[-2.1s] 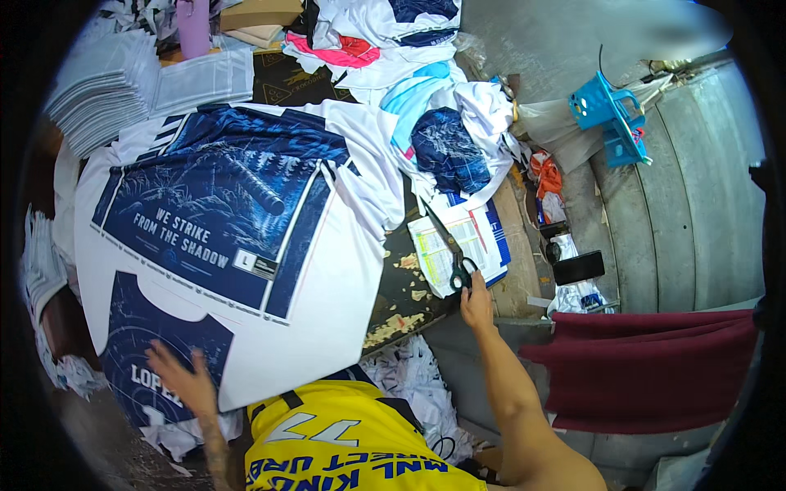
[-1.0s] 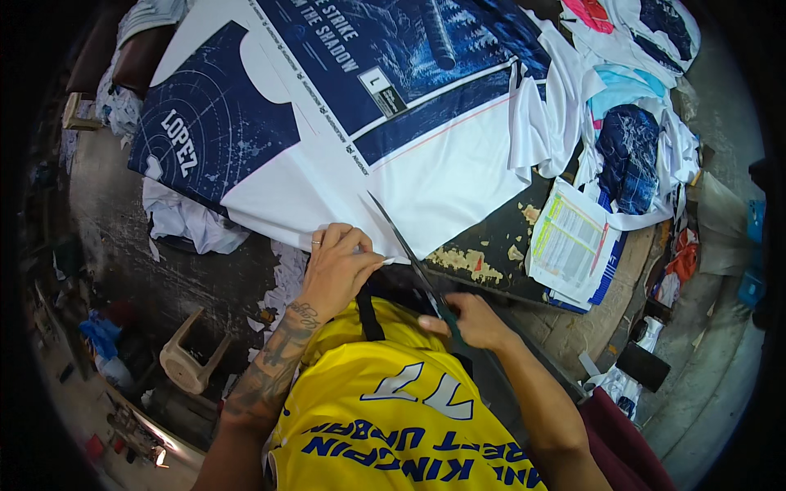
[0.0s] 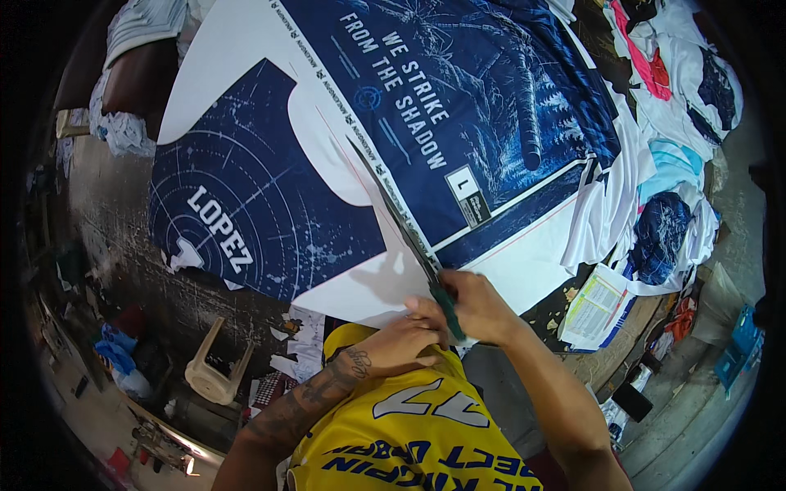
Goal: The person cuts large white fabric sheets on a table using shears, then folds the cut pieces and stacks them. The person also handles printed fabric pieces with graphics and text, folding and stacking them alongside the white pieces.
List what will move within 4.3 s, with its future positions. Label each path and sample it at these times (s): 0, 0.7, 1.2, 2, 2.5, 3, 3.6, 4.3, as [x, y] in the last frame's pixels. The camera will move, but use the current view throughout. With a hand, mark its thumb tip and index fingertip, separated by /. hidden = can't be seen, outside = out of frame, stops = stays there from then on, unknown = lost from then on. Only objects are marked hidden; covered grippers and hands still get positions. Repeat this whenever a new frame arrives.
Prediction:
large dark-handled shears: [418, 252] [328, 109] [270, 14] [610, 304] [605, 321] stops
navy and white LOPEZ 1 jersey panel: [239, 209] [254, 225] [258, 223] [236, 211] [226, 217] [286, 278] [403, 249] [380, 212]
navy and white PHANTOM jersey panel: [467, 110] [479, 108] [479, 96] [482, 98] [458, 200] [638, 60] stops
left hand: [440, 365]/[441, 347] [453, 350]/[448, 350] [433, 335]/[426, 340] [357, 84]/[341, 44] [391, 272]/[386, 247] [245, 306]/[246, 281] [282, 162]/[254, 107] [260, 32]/outside
right hand: [411, 310]/[447, 304] [326, 188]/[381, 207] [262, 77]/[323, 117] [565, 305]/[572, 313] [530, 330]/[555, 312] [658, 248]/[703, 203] [506, 335]/[535, 319] [550, 194]/[580, 169]

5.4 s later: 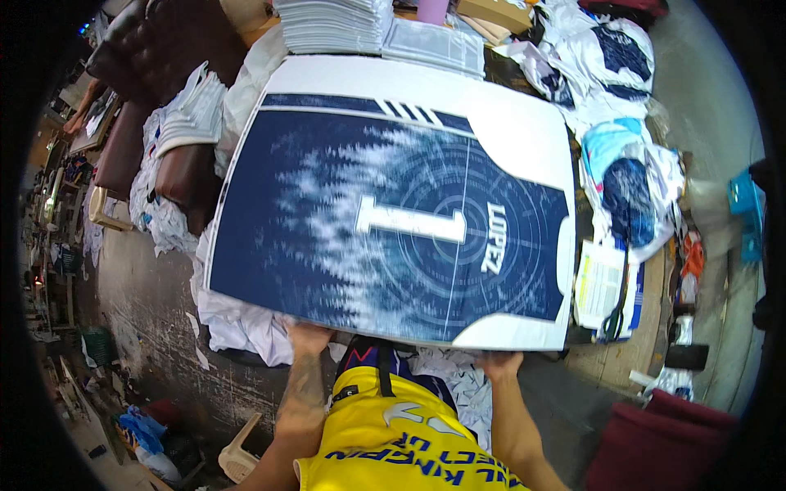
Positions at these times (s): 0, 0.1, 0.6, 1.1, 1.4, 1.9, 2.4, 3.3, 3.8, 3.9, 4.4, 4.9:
navy and white LOPEZ 1 jersey panel: [399, 211] [400, 208] [421, 275] [415, 222] [404, 219] [417, 215] [428, 216] [427, 224] [443, 215] [441, 212] [458, 229] [449, 238]
left hand: [274, 313]/[306, 300] [288, 313]/[311, 300] [171, 285]/[163, 269] [268, 133]/[259, 137] [275, 119]/[265, 122] [349, 173]/[340, 147] [501, 240]/[504, 203] [264, 232]/[244, 212] [498, 201]/[500, 187] [506, 202]/[506, 191] [429, 238]/[412, 235] [381, 271]/[371, 265]
right hand: [521, 342]/[501, 336] [524, 338]/[508, 325] [607, 370]/[624, 352] [598, 205]/[598, 208] [573, 187]/[573, 193] [569, 224]/[571, 225] [551, 317]/[555, 323] [576, 311]/[578, 315] [563, 188]/[567, 183] [559, 183]/[562, 177] [494, 354]/[493, 348] [479, 378]/[477, 372]

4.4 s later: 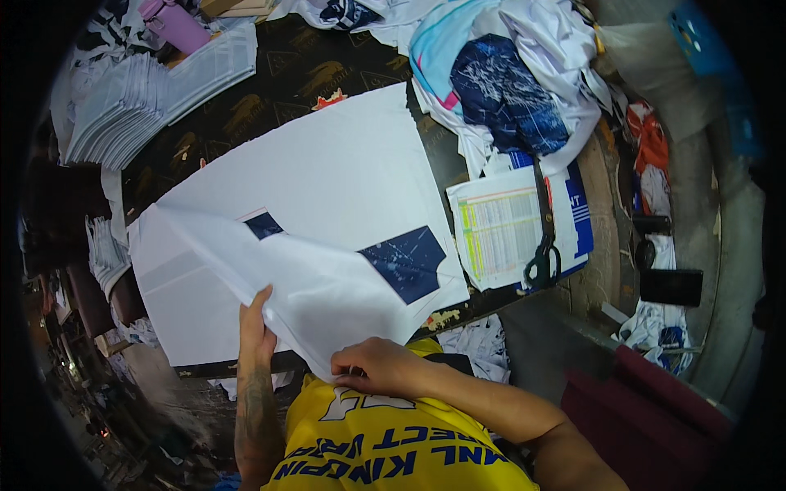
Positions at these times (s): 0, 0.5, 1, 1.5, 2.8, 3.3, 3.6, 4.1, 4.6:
navy and white PHANTOM jersey panel: [344, 12] [344, 12] [344, 12] [344, 12] [344, 12] [344, 12] [340, 5] outside hidden
left hand: [266, 283]/[266, 275] [255, 322]/[256, 312] [238, 296]/[251, 288] [344, 311]/[335, 294] [205, 351]/[195, 352] [157, 241]/[148, 229] [137, 245]/[127, 239] [145, 179]/[130, 160] unknown
right hand: [342, 386]/[344, 377] [336, 409]/[338, 401] [353, 346]/[348, 334] [413, 98]/[414, 93] [431, 260]/[439, 248] [356, 159]/[349, 148] [365, 23]/[371, 15] unknown

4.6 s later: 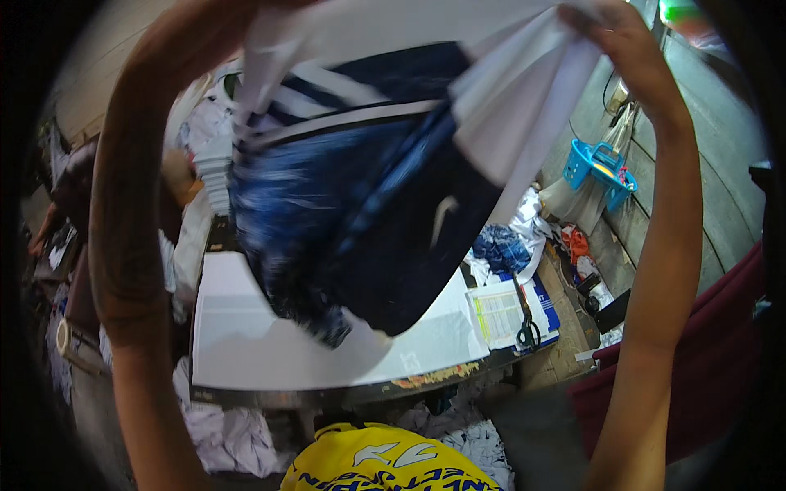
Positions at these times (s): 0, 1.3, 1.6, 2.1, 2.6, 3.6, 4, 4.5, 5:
navy and white PHANTOM jersey panel: [368, 172] [332, 318] [325, 349] [313, 337] [307, 346] [326, 356] [338, 368] [341, 369] [336, 341]
left hand: [309, 1]/outside [170, 251]/[165, 244] [202, 259]/[201, 252] [219, 353]/[213, 354] [216, 376]/[199, 362] [294, 432]/[305, 426] [221, 469]/[240, 470] [250, 475]/[256, 468] [186, 311]/[190, 314]
right hand: [559, 18]/[553, 9] [510, 210]/[512, 211] [474, 248]/[479, 250] [453, 310]/[458, 298] [452, 373]/[453, 361] [456, 394]/[441, 393] [499, 426]/[512, 410] [505, 424]/[522, 402] [503, 301]/[507, 299]

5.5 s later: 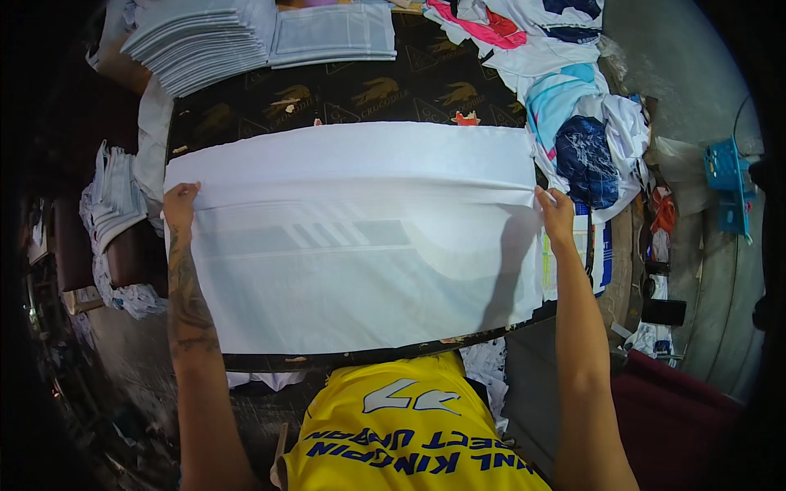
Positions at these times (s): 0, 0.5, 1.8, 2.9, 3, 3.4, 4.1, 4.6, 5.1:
navy and white PHANTOM jersey panel: [356, 245] [361, 247] [355, 232] [333, 236] [330, 240] [343, 245] [359, 230] [384, 238] [393, 231]
left hand: [197, 182]/[194, 191] [197, 169]/[189, 168] [269, 326]/[237, 319] [177, 270]/[175, 270] [187, 309]/[189, 313] [177, 331]/[177, 333] [213, 311]/[186, 302] [493, 194]/[507, 187] [469, 196]/[477, 180]
right hand: [537, 186]/[539, 202] [519, 154]/[528, 156] [528, 295]/[535, 302] [555, 297]/[560, 296] [557, 293]/[561, 293] [572, 284]/[575, 291] [531, 300]/[533, 295] [514, 328]/[516, 327] [517, 315]/[525, 322]

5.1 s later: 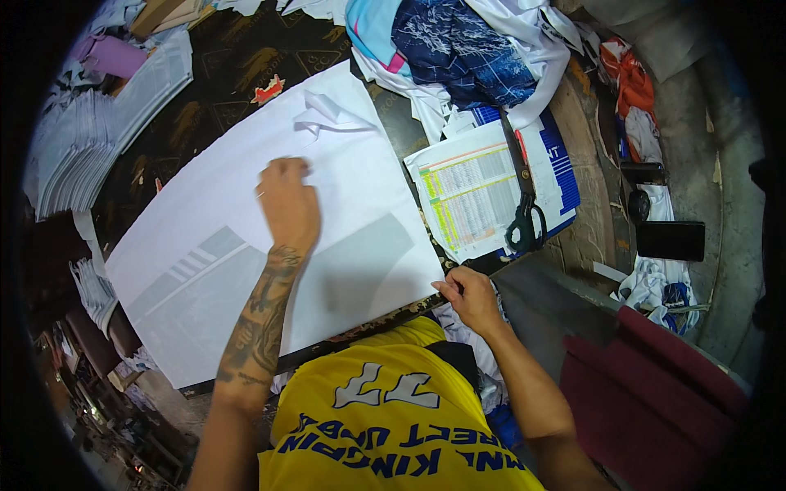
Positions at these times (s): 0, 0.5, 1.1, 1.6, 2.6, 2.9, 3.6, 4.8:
large dark-handled shears: [524, 193] [524, 193] [524, 193] [536, 222] [413, 322] [397, 321] [383, 306] [461, 261]
left hand: [304, 173]/[304, 150] [285, 342]/[280, 336] [279, 349]/[270, 336] [357, 193]/[354, 186] [368, 309]/[370, 301] [363, 306]/[371, 297] [346, 300]/[370, 297] [402, 281]/[403, 255]
right hand: [438, 285]/[454, 290] [427, 253]/[449, 262] [460, 258]/[472, 257] [518, 261]/[529, 252] [399, 371]/[414, 366] [369, 371]/[382, 371] [344, 339]/[351, 355] [486, 305]/[515, 307]

